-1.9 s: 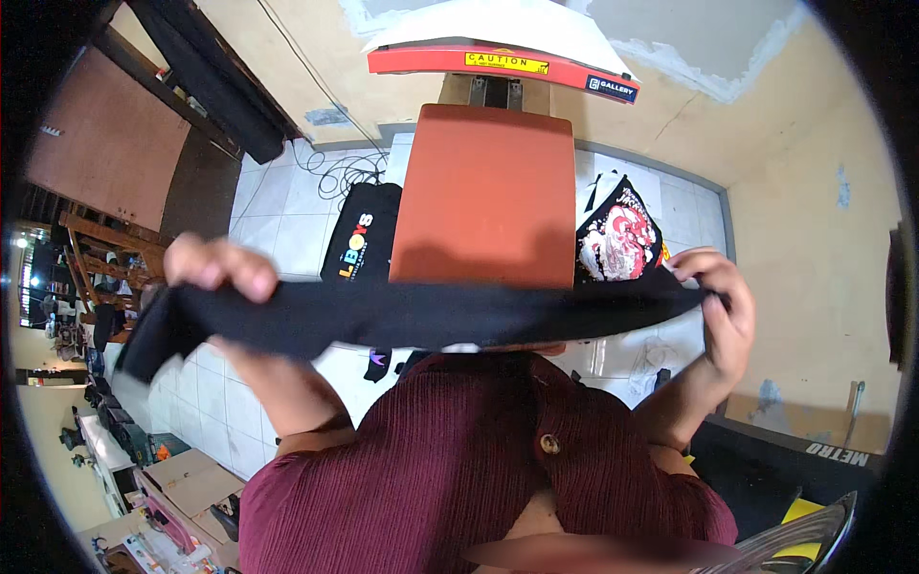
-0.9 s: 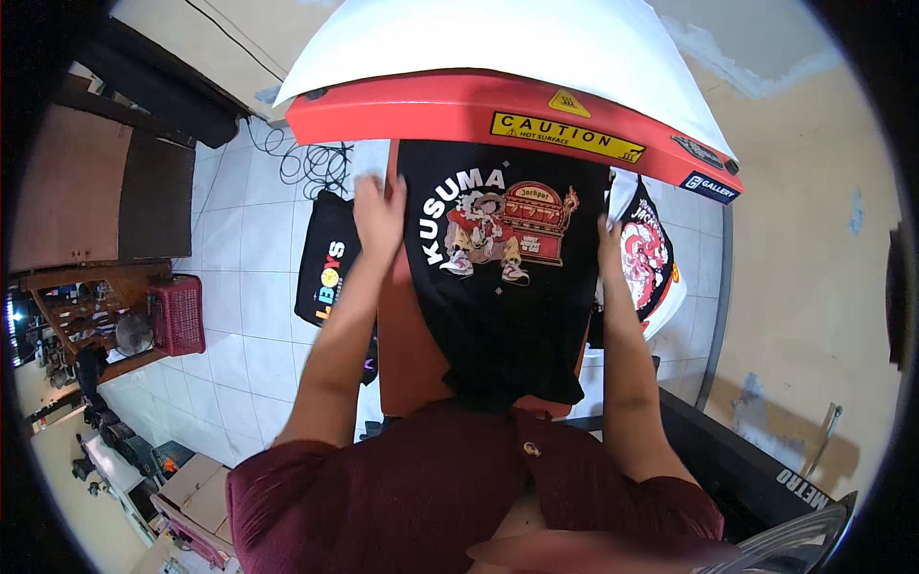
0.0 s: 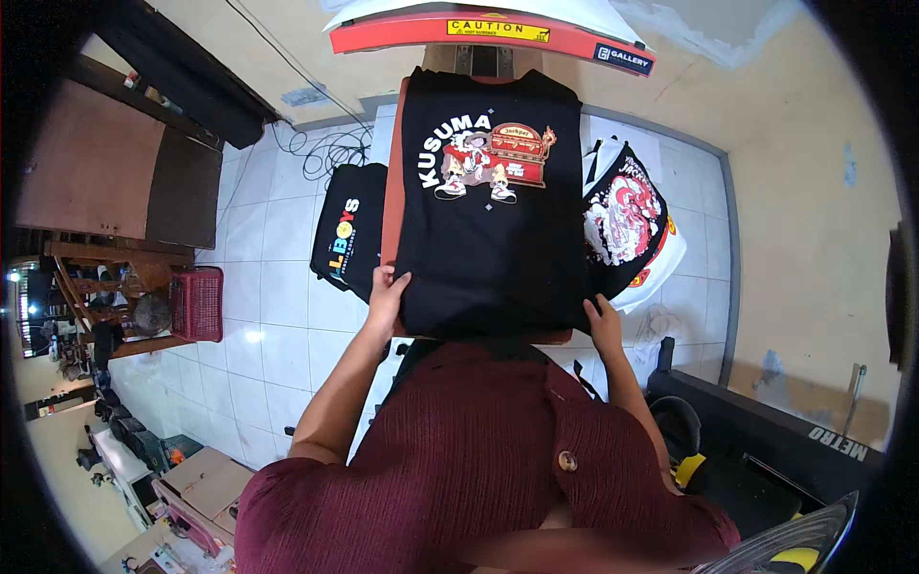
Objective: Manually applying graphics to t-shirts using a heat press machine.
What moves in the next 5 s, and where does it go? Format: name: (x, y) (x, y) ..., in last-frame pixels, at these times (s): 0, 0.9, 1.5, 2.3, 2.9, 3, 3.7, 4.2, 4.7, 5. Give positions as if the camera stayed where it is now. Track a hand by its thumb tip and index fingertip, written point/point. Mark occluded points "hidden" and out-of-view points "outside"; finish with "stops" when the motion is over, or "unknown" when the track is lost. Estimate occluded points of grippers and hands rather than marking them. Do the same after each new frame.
black KUSUMA graphic t-shirt: (492, 208) (484, 219) (482, 222) (479, 230) (485, 222) (488, 222) (480, 214) (483, 203) (483, 211) (476, 216)
white protective sheet: (495, 4) (495, 4) (495, 4) (495, 4) (495, 4) (495, 4) (495, 4) outside (784, 181) (678, 204)
left hand: (410, 273)/(401, 268) (364, 310)/(361, 314) (346, 306)/(343, 306) (410, 83)/(398, 74) (439, 125)/(436, 107) (466, 204)/(466, 178) (389, 310)/(385, 311) (394, 307)/(385, 306) (395, 307)/(384, 300) (387, 289)/(373, 270)
right hand: (585, 302)/(591, 298) (585, 326)/(587, 331) (601, 314)/(603, 322) (576, 101)/(586, 99) (545, 129)/(554, 113) (504, 196)/(510, 167) (579, 58)/(596, 19) outside (852, 275)/(850, 275) (757, 238)/(759, 236)

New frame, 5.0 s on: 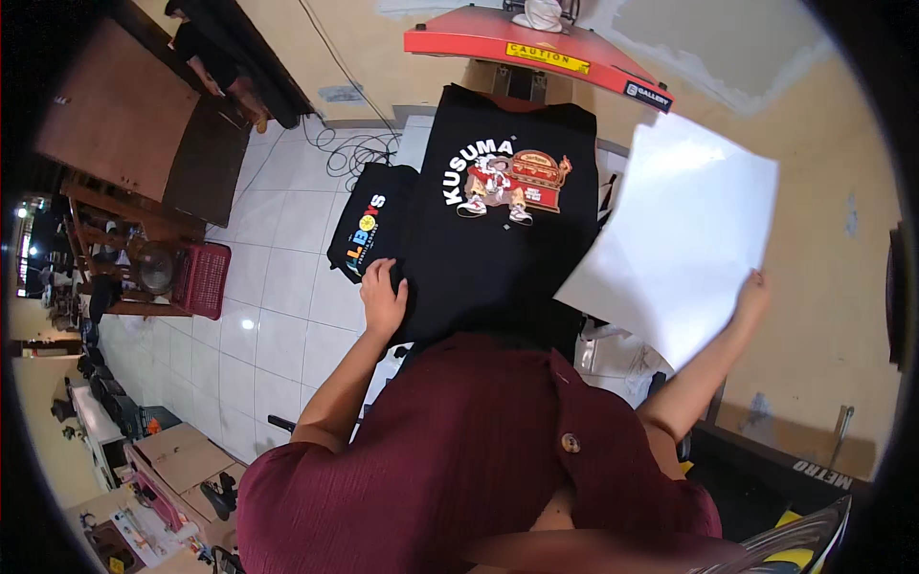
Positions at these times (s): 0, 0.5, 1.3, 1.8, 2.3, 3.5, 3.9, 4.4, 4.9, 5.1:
black KUSUMA graphic t-shirt: (495, 227) (422, 202) stops
white protective sheet: (682, 237) (524, 215) (499, 213) stops
crumpled white cloth: (541, 14) (541, 14) (541, 14) (500, 10) (526, 271) (456, 137) (495, 120) (554, 143) (555, 186) (560, 221)
left hand: (405, 282)/(394, 262) (437, 239)/(452, 243) (425, 261)/(426, 243) (424, 265)/(423, 245) (419, 272)/(408, 251) (423, 276)/(423, 259) (424, 280)/(425, 262) (421, 277)/(421, 259) (420, 272)/(419, 253) (421, 269)/(421, 250)
right hand: (754, 272)/(756, 271) (606, 228)/(605, 225) (547, 17)/(552, 9) (538, 6)/outside (523, 292)/(520, 272) (460, 149)/(449, 135) (498, 131)/(492, 112) (559, 149)/(564, 127) (558, 199)/(562, 173) (556, 235)/(560, 210)

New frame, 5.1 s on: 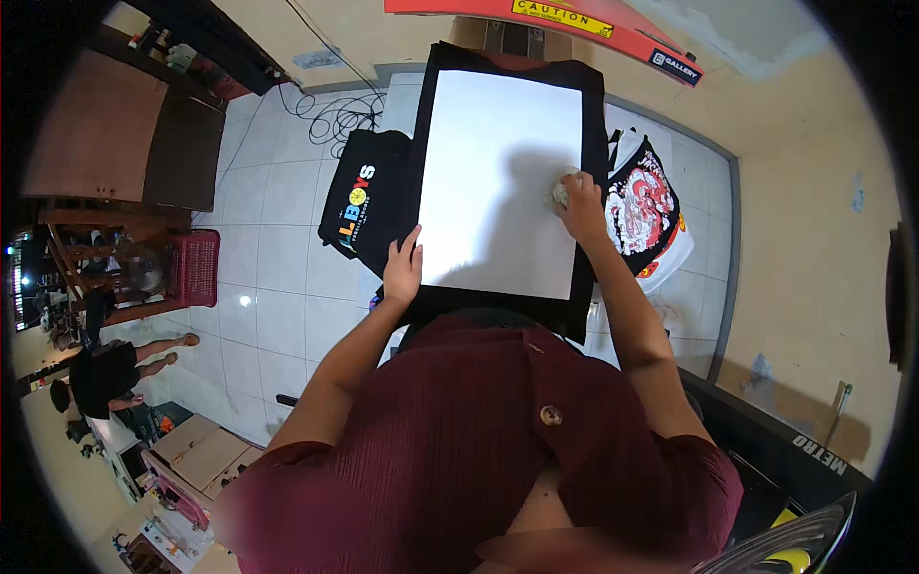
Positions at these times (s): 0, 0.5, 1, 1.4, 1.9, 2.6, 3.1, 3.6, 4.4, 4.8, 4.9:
crumpled white cloth: (566, 189) (528, 266) (479, 196) (513, 129) (560, 176) (472, 262) (473, 273) (566, 270) outside outside outside
right hand: (562, 203)/(567, 178) (529, 283)/(524, 261) (483, 213)/(471, 195) (516, 137)/(513, 116) (557, 192)/(559, 165) (486, 281)/(468, 271) (486, 293)/(469, 284) (570, 289)/(570, 266) outside (585, 239)/(592, 231) (581, 263)/(602, 252)

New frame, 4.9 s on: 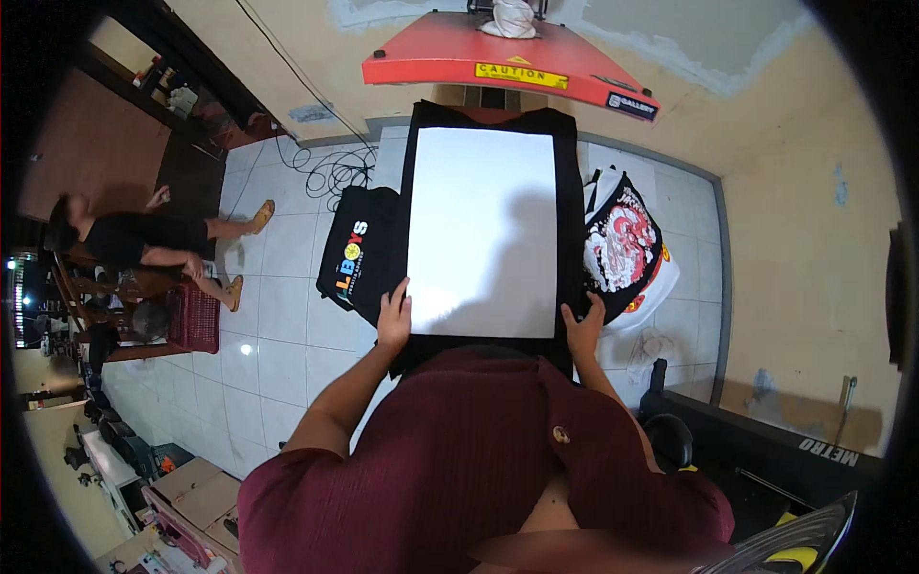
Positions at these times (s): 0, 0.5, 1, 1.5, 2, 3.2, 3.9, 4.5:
black KUSUMA graphic t-shirt: (404, 230) (404, 231) (403, 219) (412, 162) (484, 209) (486, 211) hidden hidden
white protective sheet: (482, 230) (482, 230) (482, 230) (491, 168) (491, 180) (492, 192) hidden hidden
sliding lower heat press platen: (485, 237) (486, 237) (485, 226) (492, 180) (490, 200) (491, 200) hidden hidden
red heat press top with lever: (511, 52) (511, 52) (511, 52) (511, 52) (511, 52) (511, 52) (497, 56) (504, 77)
left hand: (409, 299)/(403, 279) (411, 319)/(388, 308) (408, 308)/(384, 303) (419, 216)/(394, 216) (425, 185)/(410, 192) (423, 183)/(409, 184) (353, 74)/(356, 70) (549, 63)/(526, 82)
right hand: (565, 304)/(585, 292) (548, 328)/(572, 320) (548, 317)/(571, 309) (552, 227)/(578, 226) (557, 199)/(578, 200) unknown

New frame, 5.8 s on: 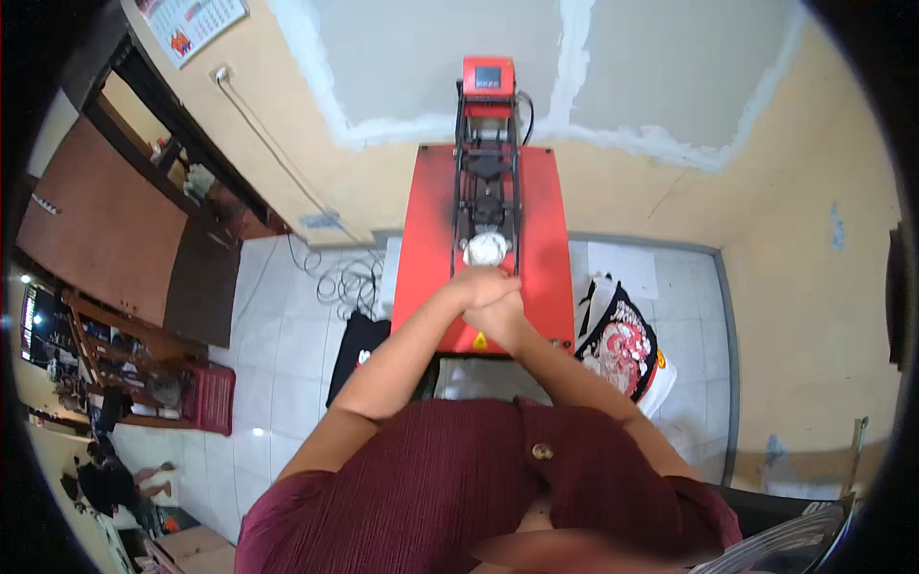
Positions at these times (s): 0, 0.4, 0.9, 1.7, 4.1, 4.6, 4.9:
left hand: (518, 287)/(503, 294) (515, 283)/(502, 288) (517, 277)/(504, 282) (521, 273)/(508, 274) (442, 360)/(442, 340) (444, 358)/(445, 335) (417, 339)/(403, 324)

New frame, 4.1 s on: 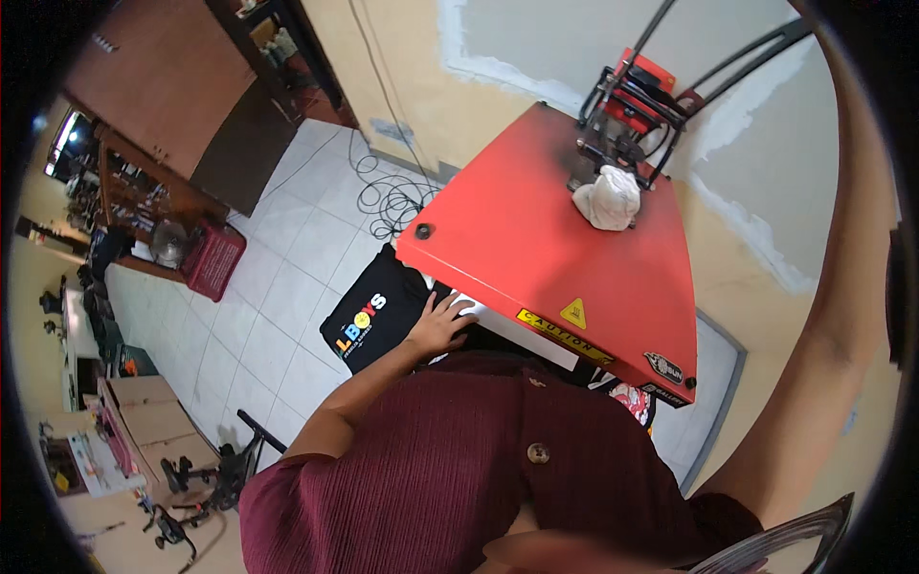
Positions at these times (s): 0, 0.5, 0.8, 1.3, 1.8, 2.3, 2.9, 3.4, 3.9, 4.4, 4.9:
black KUSUMA graphic t-shirt: (495, 344) (495, 344) (495, 344) (501, 354) (502, 351) (495, 368) (451, 432) (440, 450) (414, 330) stops
white protective sheet: (520, 333) (520, 333) (520, 333) (520, 333) (520, 319) (525, 325) (501, 347) (487, 367) (487, 367) (492, 378) (658, 546)
sliding lower heat press platen: (514, 337) (514, 337) (514, 337) (515, 329) (523, 315) (525, 320) (499, 349) (487, 371) (477, 388) stops
left hand: (463, 338)/(473, 318) (466, 337)/(479, 315) (448, 305)/(441, 283) (457, 280)/(441, 275) (457, 275)/(439, 269) (442, 292)/(425, 281) unknown

